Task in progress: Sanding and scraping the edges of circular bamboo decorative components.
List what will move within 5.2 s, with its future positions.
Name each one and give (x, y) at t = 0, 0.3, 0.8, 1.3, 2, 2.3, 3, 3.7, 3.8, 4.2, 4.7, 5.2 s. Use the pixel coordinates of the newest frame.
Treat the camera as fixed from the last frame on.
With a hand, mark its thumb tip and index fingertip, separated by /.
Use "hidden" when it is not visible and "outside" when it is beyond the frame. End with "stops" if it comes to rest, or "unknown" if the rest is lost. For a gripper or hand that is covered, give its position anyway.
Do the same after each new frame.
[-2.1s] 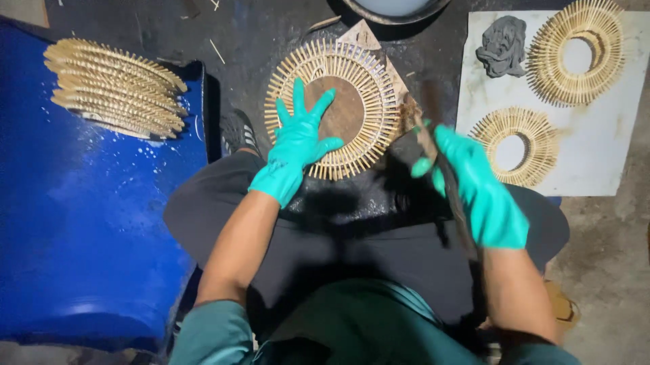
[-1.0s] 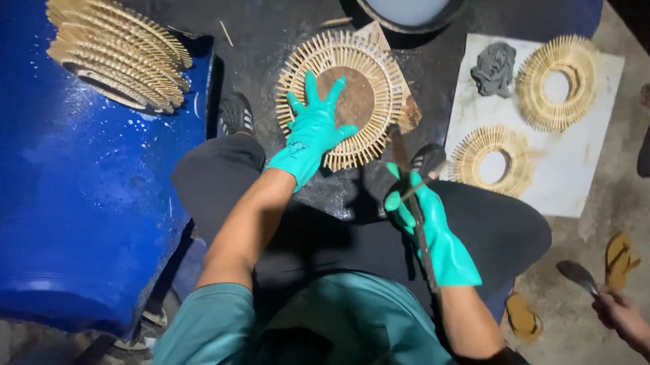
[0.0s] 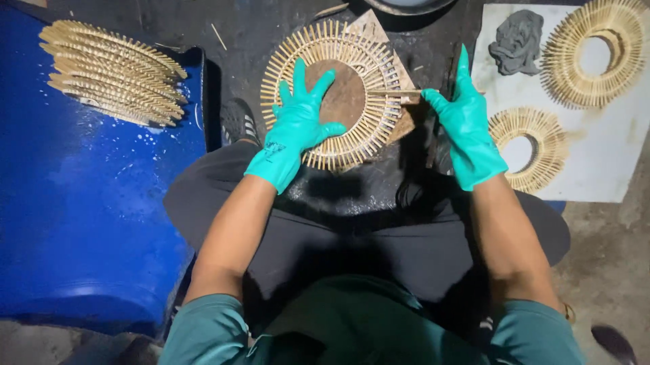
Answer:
long dark metal blade: (445, 106) (453, 142) (418, 180) (405, 198) (476, 93) (451, 96) (407, 198) (403, 195) (409, 190) (414, 192) (519, 124) (456, 101)
short flat bamboo stick: (396, 92) (423, 123) (408, 167) (404, 189) (416, 92) (398, 96) (396, 184) (396, 178) (403, 169) (423, 176) (431, 139) (399, 108)
left hand: (342, 138)/(333, 75) (342, 136)/(333, 73) (342, 134)/(333, 72) (344, 129)/(328, 69) (348, 122)/(325, 63) (346, 132)/(340, 70) (349, 120)/(322, 65) (343, 127)/(337, 71) (346, 127)/(335, 69) (345, 129)/(341, 69) (334, 130)/(328, 85) (337, 134)/(311, 79)
right hand: (425, 94)/(463, 44) (451, 113)/(438, 103) (413, 153)/(396, 149) (406, 175)/(387, 167) (449, 95)/(506, 56) (427, 97)/(469, 58) (411, 177)/(398, 179) (406, 175)/(389, 162) (416, 174)/(400, 169) (416, 173)/(397, 164) (467, 141)/(504, 109) (424, 114)/(439, 108)

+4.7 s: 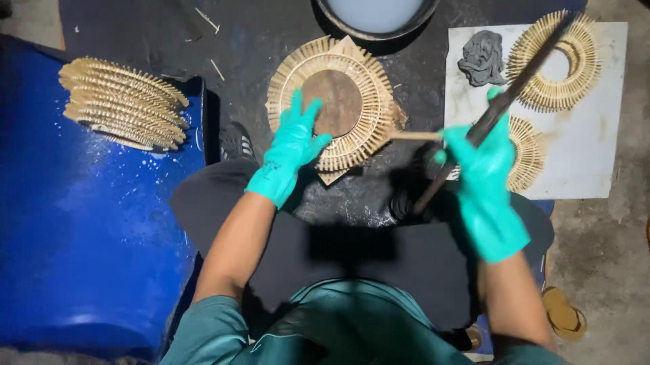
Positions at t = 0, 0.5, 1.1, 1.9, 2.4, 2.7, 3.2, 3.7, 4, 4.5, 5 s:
spoked bamboo ring with wooden core: (331, 103) (333, 111) (331, 119) (328, 121) (319, 117) (321, 116) (322, 121) (324, 123) (331, 114) (324, 116) (441, 116)
long dark metal blade: (493, 114) (437, 106) (429, 118) (423, 117) (483, 133) (452, 153) (463, 157) (477, 108) (437, 117) (401, 135) (422, 142)
short flat bamboo stick: (416, 136) (388, 118) (385, 123) (382, 123) (368, 153) (348, 156) (360, 154) (418, 94) (350, 131) stops
left hand: (328, 142)/(319, 101) (331, 145)/(304, 98) (330, 150)/(306, 108) (329, 156)/(310, 112) (327, 148)/(303, 105) (324, 149)/(306, 104) (317, 153)/(310, 108) (288, 127)/(261, 114) (273, 117)/(268, 122) (265, 110)/(278, 117) (430, 139)/(423, 100)
right hand: (448, 133)/(478, 103) (410, 120)/(422, 114) (410, 122)/(428, 120) (406, 122)/(418, 117) (411, 126)/(413, 120) (386, 149)/(384, 137) (390, 149)/(389, 138) (441, 102)/(441, 106) (426, 114)/(417, 117) (374, 102)/(380, 110) (446, 114)/(428, 91)

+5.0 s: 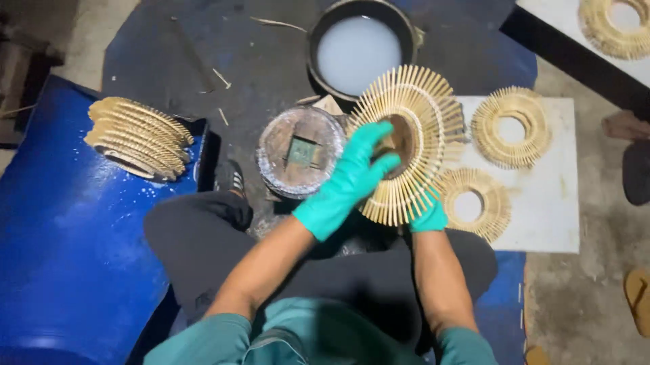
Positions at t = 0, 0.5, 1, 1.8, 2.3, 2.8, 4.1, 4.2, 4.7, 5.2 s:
spoked bamboo ring with wooden core: (404, 145) (311, 147) (288, 139) (292, 134) (294, 131) (291, 129) (305, 132) (298, 131) stops
long dark metal blade: (394, 170) (412, 176) (364, 216) (356, 200) (359, 196) (355, 197) (369, 199) (363, 200) stops
left hand: (393, 160)/(386, 128) (313, 146)/(315, 141) (312, 161)/(304, 118) (309, 158)/(305, 109) (304, 157)/(311, 109) (310, 152)/(312, 112) (323, 152)/(325, 116) (318, 152)/(319, 113) (312, 158)/(312, 109) (307, 159)/(318, 112)
right hand: (411, 145)/(398, 128) (415, 152)/(405, 146) (357, 195)/(361, 181) (353, 179)/(356, 170) (353, 177)/(353, 170) (354, 173)/(359, 166) (362, 179)/(364, 170) (366, 174)/(370, 166) (354, 178)/(356, 172) (361, 173)/(368, 165)

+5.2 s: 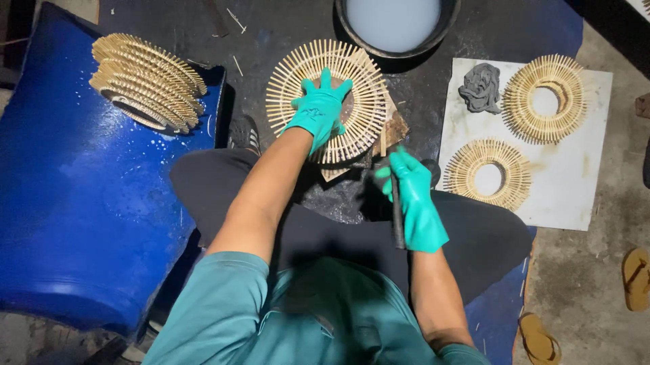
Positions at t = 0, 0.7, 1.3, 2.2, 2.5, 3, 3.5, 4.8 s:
left hand: (337, 135)/(352, 83) (345, 130)/(345, 75) (345, 128)/(349, 78) (342, 126)/(319, 82) (341, 129)/(322, 81) (346, 127)/(321, 81) (345, 133)/(325, 81) (342, 133)/(335, 81)
right hand: (399, 154)/(402, 146) (395, 155)/(394, 147) (395, 153)/(396, 145) (387, 163)/(390, 154) (389, 160)/(393, 150) (393, 158)/(398, 148) (394, 157)/(397, 148) (393, 156)/(391, 148)

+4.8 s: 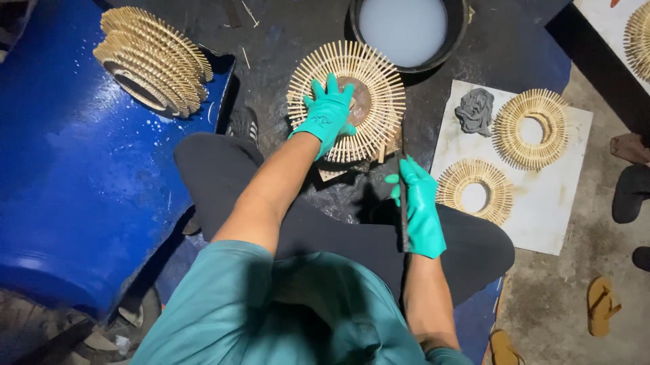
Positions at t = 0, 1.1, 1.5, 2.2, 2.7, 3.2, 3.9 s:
long dark metal blade: (403, 188) (400, 192) (403, 189) (408, 183) (397, 201) (391, 202) (392, 192)
left hand: (351, 136)/(350, 86) (355, 138)/(360, 94) (350, 138)/(361, 97) (343, 140)/(362, 101) (351, 137)/(360, 96) (352, 135)/(357, 94) (353, 138)/(360, 99)
right hand: (401, 164)/(398, 156) (406, 165)/(408, 155) (405, 163)/(407, 154) (410, 161)/(407, 153) (395, 176)/(395, 169) (395, 176)/(397, 168) (394, 170)/(392, 164)

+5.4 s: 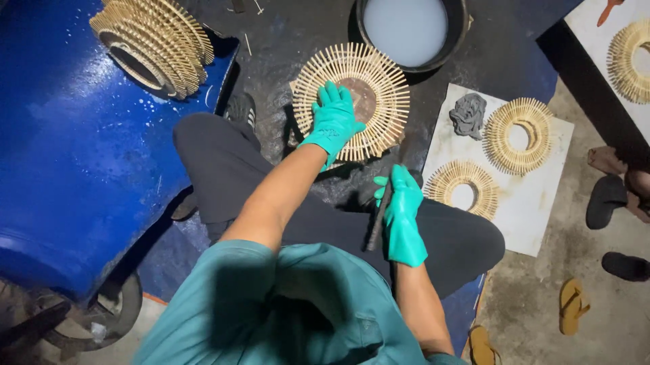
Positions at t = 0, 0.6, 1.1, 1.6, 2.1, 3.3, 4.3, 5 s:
long dark metal blade: (384, 203) (396, 199) (408, 194) (400, 192) (389, 204) (412, 188) (410, 190) (399, 178)
left hand: (361, 128)/(339, 86) (359, 134)/(342, 88) (355, 138)/(345, 88) (365, 140)/(344, 89) (371, 135)/(341, 92) (349, 145)/(355, 89) (320, 129)/(364, 101) (368, 126)/(348, 74)
right hand: (399, 171)/(398, 166) (408, 168)/(411, 160) (406, 166)/(407, 158) (406, 166)/(411, 158) (397, 171)/(398, 164) (418, 162)/(415, 153) (417, 162)/(413, 153) (407, 152)/(404, 146)

